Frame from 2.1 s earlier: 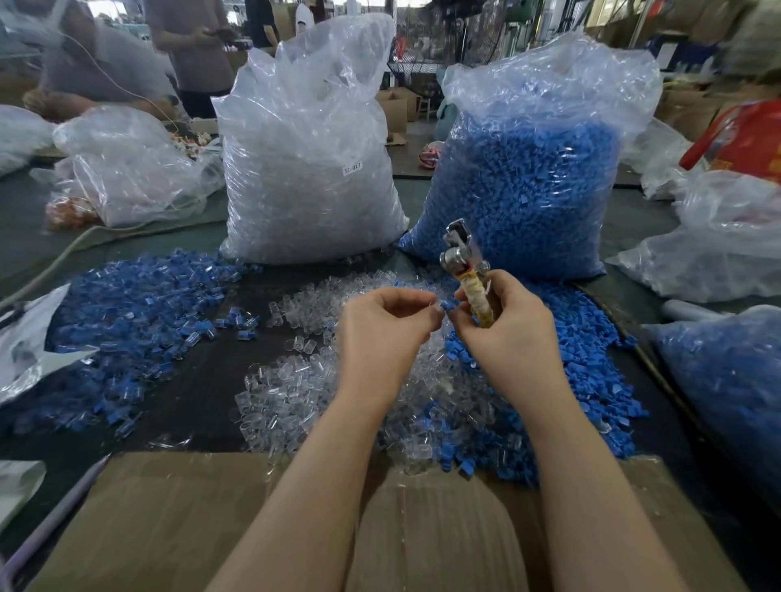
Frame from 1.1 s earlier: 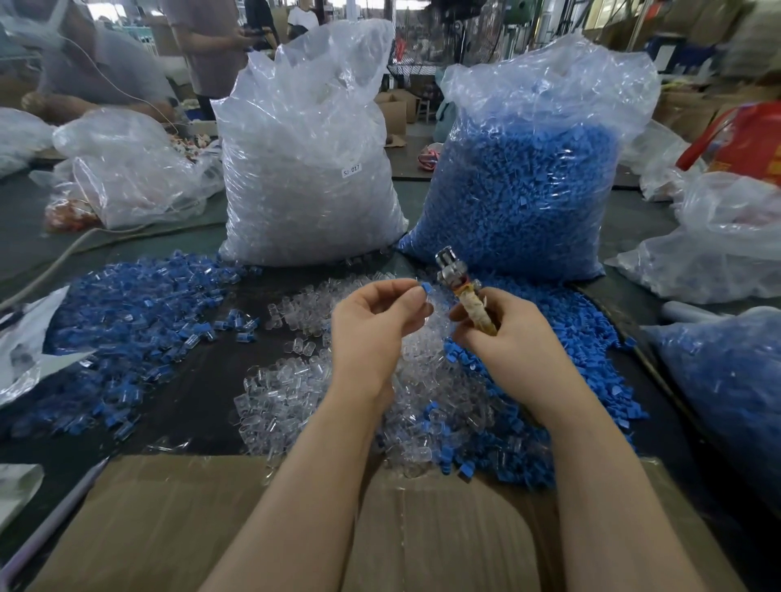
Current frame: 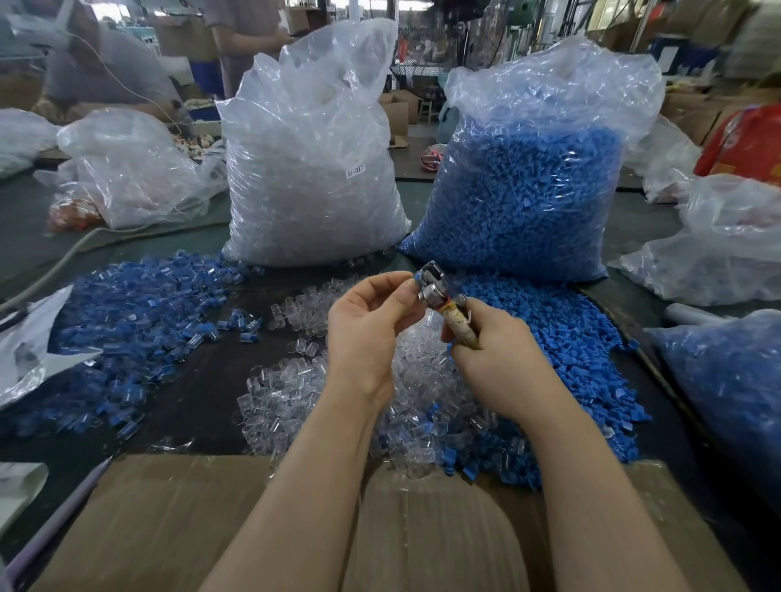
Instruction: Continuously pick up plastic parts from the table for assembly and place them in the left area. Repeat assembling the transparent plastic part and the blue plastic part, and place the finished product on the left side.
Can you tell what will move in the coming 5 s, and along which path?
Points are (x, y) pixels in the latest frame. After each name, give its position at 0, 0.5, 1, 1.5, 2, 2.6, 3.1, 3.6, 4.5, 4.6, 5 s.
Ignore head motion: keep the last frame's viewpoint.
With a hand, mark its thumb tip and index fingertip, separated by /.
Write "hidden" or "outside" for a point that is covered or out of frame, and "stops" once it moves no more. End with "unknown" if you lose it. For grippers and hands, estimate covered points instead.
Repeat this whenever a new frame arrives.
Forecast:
metal pliers with taped handle: (449, 309) (493, 315) (498, 326) (493, 336) (493, 335) (489, 292) (473, 290) (476, 288) (481, 281) (480, 280) (473, 282)
clear plastic part: (415, 281) (240, 322) hidden hidden hidden hidden hidden hidden hidden hidden hidden
blue plastic part: (420, 277) (246, 324) hidden hidden hidden hidden hidden hidden hidden hidden hidden
clear plastic part: hidden hidden hidden (317, 342) (342, 317) (434, 313) (439, 316) (436, 316) (437, 294) (437, 293) (444, 301)
left hand: (415, 287)/(415, 279) (239, 329)/(239, 315) (288, 326)/(288, 319) (313, 340)/(302, 331) (342, 313)/(340, 315) (432, 321)/(439, 308) (458, 315)/(455, 305) (448, 317)/(450, 303) (437, 308)/(432, 295) (438, 306)/(432, 297) (448, 308)/(446, 295)
right hand: (452, 342)/(448, 342) (499, 337)/(503, 342) (507, 346)/(519, 349) (501, 358)/(515, 355) (502, 354)/(514, 355) (470, 315)/(480, 321) (448, 312)/(453, 321) (449, 309)/(451, 322) (456, 296)/(473, 312) (456, 296)/(475, 314) (452, 299)/(465, 309)

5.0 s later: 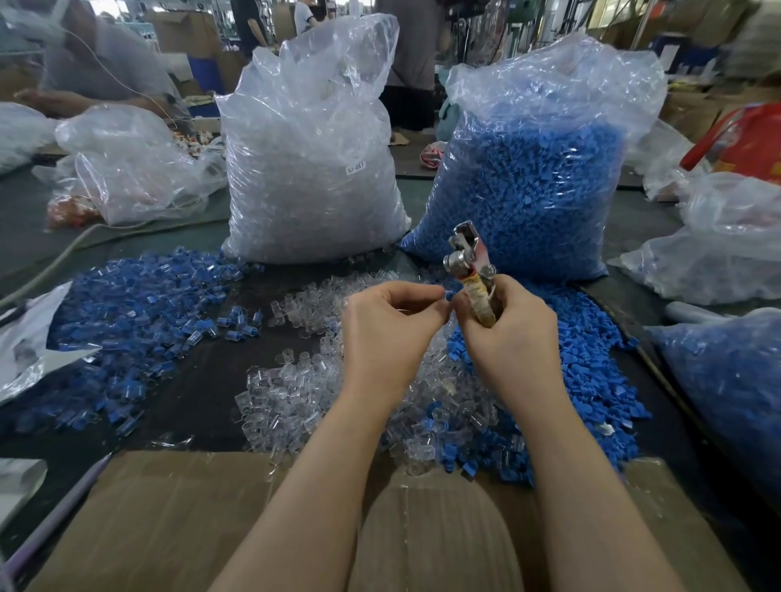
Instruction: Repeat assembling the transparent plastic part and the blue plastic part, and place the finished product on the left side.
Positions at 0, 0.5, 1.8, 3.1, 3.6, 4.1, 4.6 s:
metal pliers with taped handle: (473, 278) (475, 295) (453, 311) (503, 330) (504, 328) (521, 317) (514, 320)
clear plastic part: (444, 298) (428, 292) (417, 283) hidden hidden hidden hidden
blue plastic part: (449, 295) (431, 289) (422, 280) hidden hidden hidden hidden
clear plastic part: hidden hidden hidden hidden hidden (351, 313) (394, 312)
left hand: (449, 305)/(446, 292) (427, 299)/(424, 291) (419, 289)/(415, 281) (296, 338)/(283, 365) (296, 357)/(302, 363) (350, 310)/(345, 316) (394, 324)/(389, 311)
right hand: (453, 296)/(465, 306) (460, 320)/(461, 321) (458, 340)/(446, 344) (508, 353)/(526, 340) (510, 353)/(527, 345) (520, 341)/(547, 333) (519, 341)/(536, 340)

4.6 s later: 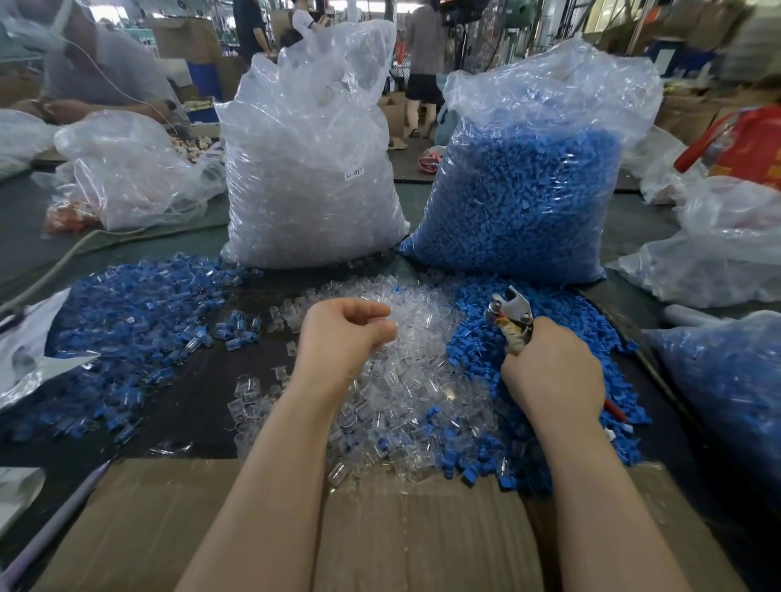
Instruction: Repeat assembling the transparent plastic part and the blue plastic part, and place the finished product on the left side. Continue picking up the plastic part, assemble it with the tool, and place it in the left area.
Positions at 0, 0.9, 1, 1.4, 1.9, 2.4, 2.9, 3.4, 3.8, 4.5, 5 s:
metal pliers with taped handle: (512, 325) (466, 292) (464, 293) (466, 289) (463, 289) (475, 292) (458, 316) (457, 315) (456, 316) (490, 312) (492, 317)
clear plastic part: (393, 317) (437, 322) (437, 322) (437, 310) (440, 312) (435, 307) (424, 291) (422, 289) (422, 291) hidden hidden
blue plastic part: hidden hidden hidden (443, 313) (447, 313) (438, 306) (428, 288) (427, 287) (427, 287) hidden hidden
left hand: (393, 329)/(388, 316) (444, 334)/(438, 323) (446, 332)/(438, 323) (437, 324)/(436, 311) (443, 321)/(447, 305) (432, 313)/(431, 308) (422, 301)/(422, 295) (423, 298)/(425, 290) (423, 297)/(425, 291) (228, 322)/(229, 316) (249, 340)/(264, 331)
right hand: (518, 345)/(535, 344) (441, 310)/(451, 317) (440, 312)/(451, 319) (448, 315)/(447, 306) (449, 315)/(457, 308) (453, 317)/(458, 318) (445, 341)/(452, 340) (454, 344)/(452, 339) (459, 341)/(454, 341) (487, 332)/(494, 338) (493, 338)/(502, 343)

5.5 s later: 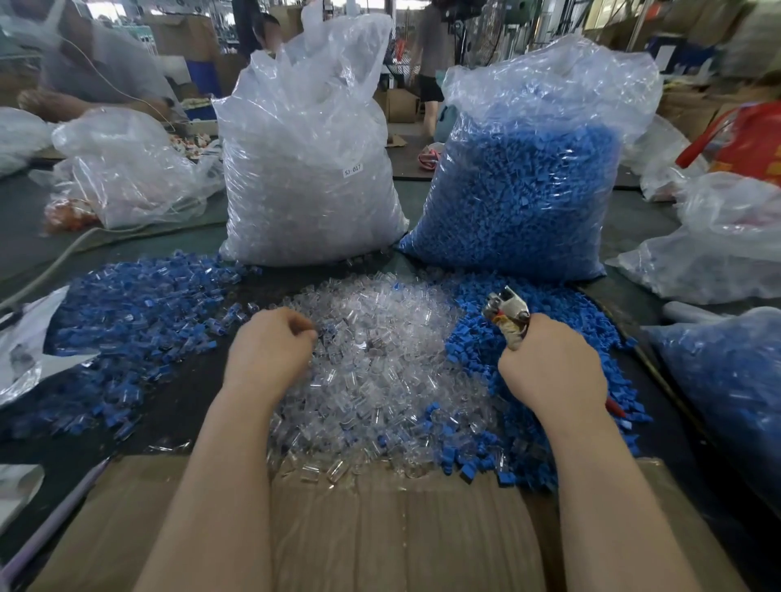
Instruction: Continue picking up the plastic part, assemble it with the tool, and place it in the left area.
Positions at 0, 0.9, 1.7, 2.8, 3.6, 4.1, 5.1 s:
metal pliers with taped handle: (509, 321) (503, 324) (502, 310) (478, 276) (471, 277) (464, 280) (457, 310)
clear plastic part: hidden (337, 312) (401, 316) (424, 305) (433, 287) (436, 291) (422, 282)
blue plastic part: hidden hidden hidden (441, 295) (441, 287) (441, 291) (426, 279)
left hand: (311, 329)/(311, 324) (337, 308)/(339, 310) (386, 318)/(403, 314) (422, 305)/(419, 303) (439, 301)/(434, 295) (440, 300)/(438, 296) (422, 289)/(420, 288)
right hand: (515, 341)/(527, 344) (513, 342)/(523, 345) (510, 330)/(515, 330) (447, 294)/(453, 300) (447, 292)/(457, 299) (447, 297)/(452, 303) (455, 336)/(446, 337)

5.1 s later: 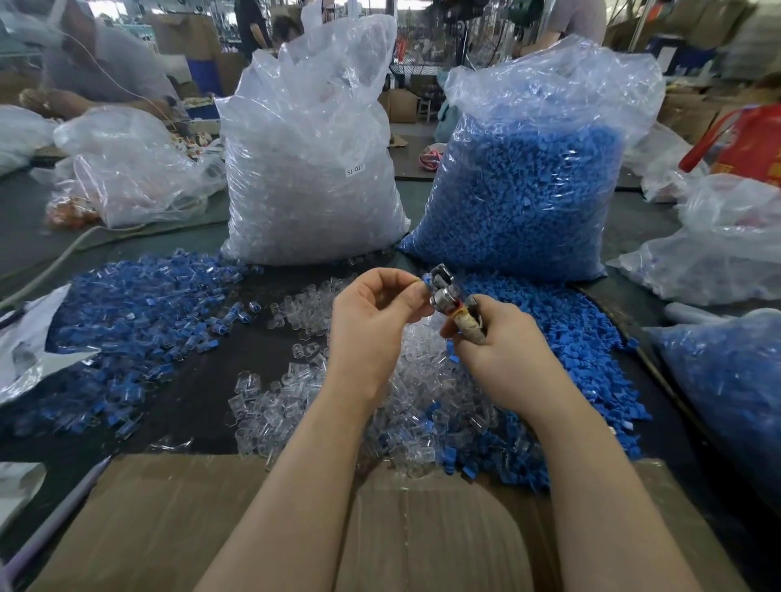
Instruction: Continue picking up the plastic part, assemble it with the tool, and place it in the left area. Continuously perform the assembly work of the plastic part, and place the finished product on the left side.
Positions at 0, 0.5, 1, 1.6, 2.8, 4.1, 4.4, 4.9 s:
metal pliers with taped handle: (458, 310) (472, 305) (495, 320) (511, 323) (509, 308) (492, 277) (485, 277) (476, 286)
clear plastic part: hidden hidden hidden hidden hidden (445, 296) (446, 289) (432, 287)
blue plastic part: hidden hidden hidden hidden hidden (452, 290) (452, 285) (435, 285)
left hand: (423, 289)/(421, 287) (345, 287)/(342, 279) (233, 333)/(239, 332) (291, 332)/(296, 332) (407, 309)/(404, 289) (443, 297)/(443, 296) (446, 297)/(449, 292) (431, 292)/(432, 289)
right hand: (456, 335)/(447, 336) (468, 324)/(476, 335) (495, 339)/(508, 352) (513, 342)/(528, 345) (515, 327)/(525, 332) (462, 287)/(471, 296) (460, 288)/(464, 296) (456, 308)/(451, 307)

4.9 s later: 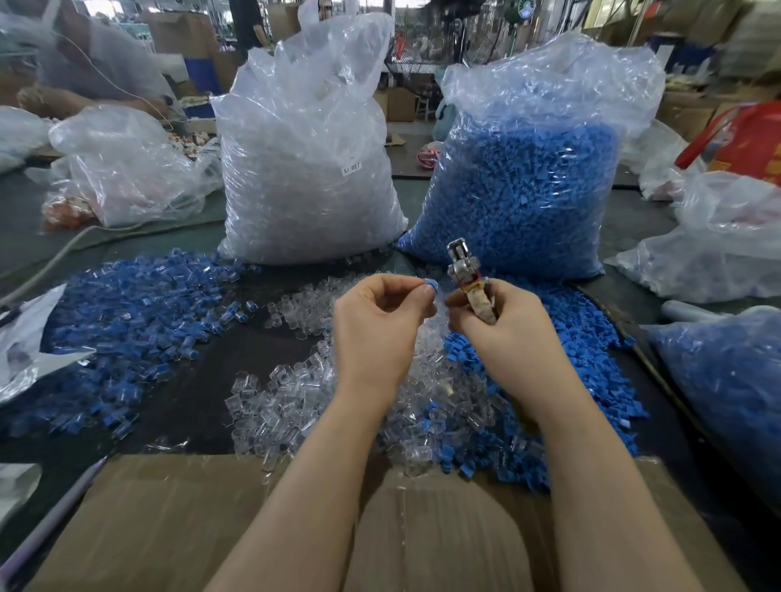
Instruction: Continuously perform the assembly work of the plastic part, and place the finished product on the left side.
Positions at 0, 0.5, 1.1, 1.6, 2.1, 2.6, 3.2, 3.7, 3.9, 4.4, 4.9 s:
metal pliers with taped handle: (472, 284) (461, 306) (460, 310) (458, 308) (500, 310) (510, 315) (497, 336) (501, 319) (499, 306) (477, 281) (472, 282)
clear plastic part: hidden hidden hidden hidden hidden hidden hidden (375, 305) (417, 303) (434, 300) (438, 299)
left hand: (427, 291)/(428, 288) (426, 285)/(428, 281) (426, 289)/(428, 283) (421, 288)/(422, 283) (216, 347)/(226, 337) (235, 351)/(237, 329) (333, 346)/(328, 339) (380, 304)/(372, 302) (416, 305)/(410, 302) (438, 310)/(428, 302) (440, 308)/(443, 300)
right hand: (452, 307)/(448, 306) (445, 326)/(450, 328) (461, 335)/(447, 335) (455, 329)/(453, 330) (494, 326)/(507, 335) (510, 331)/(524, 340) (504, 356)/(521, 357) (499, 338)/(518, 337) (491, 327)/(499, 330) (453, 302)/(453, 295) (453, 297)/(457, 302)

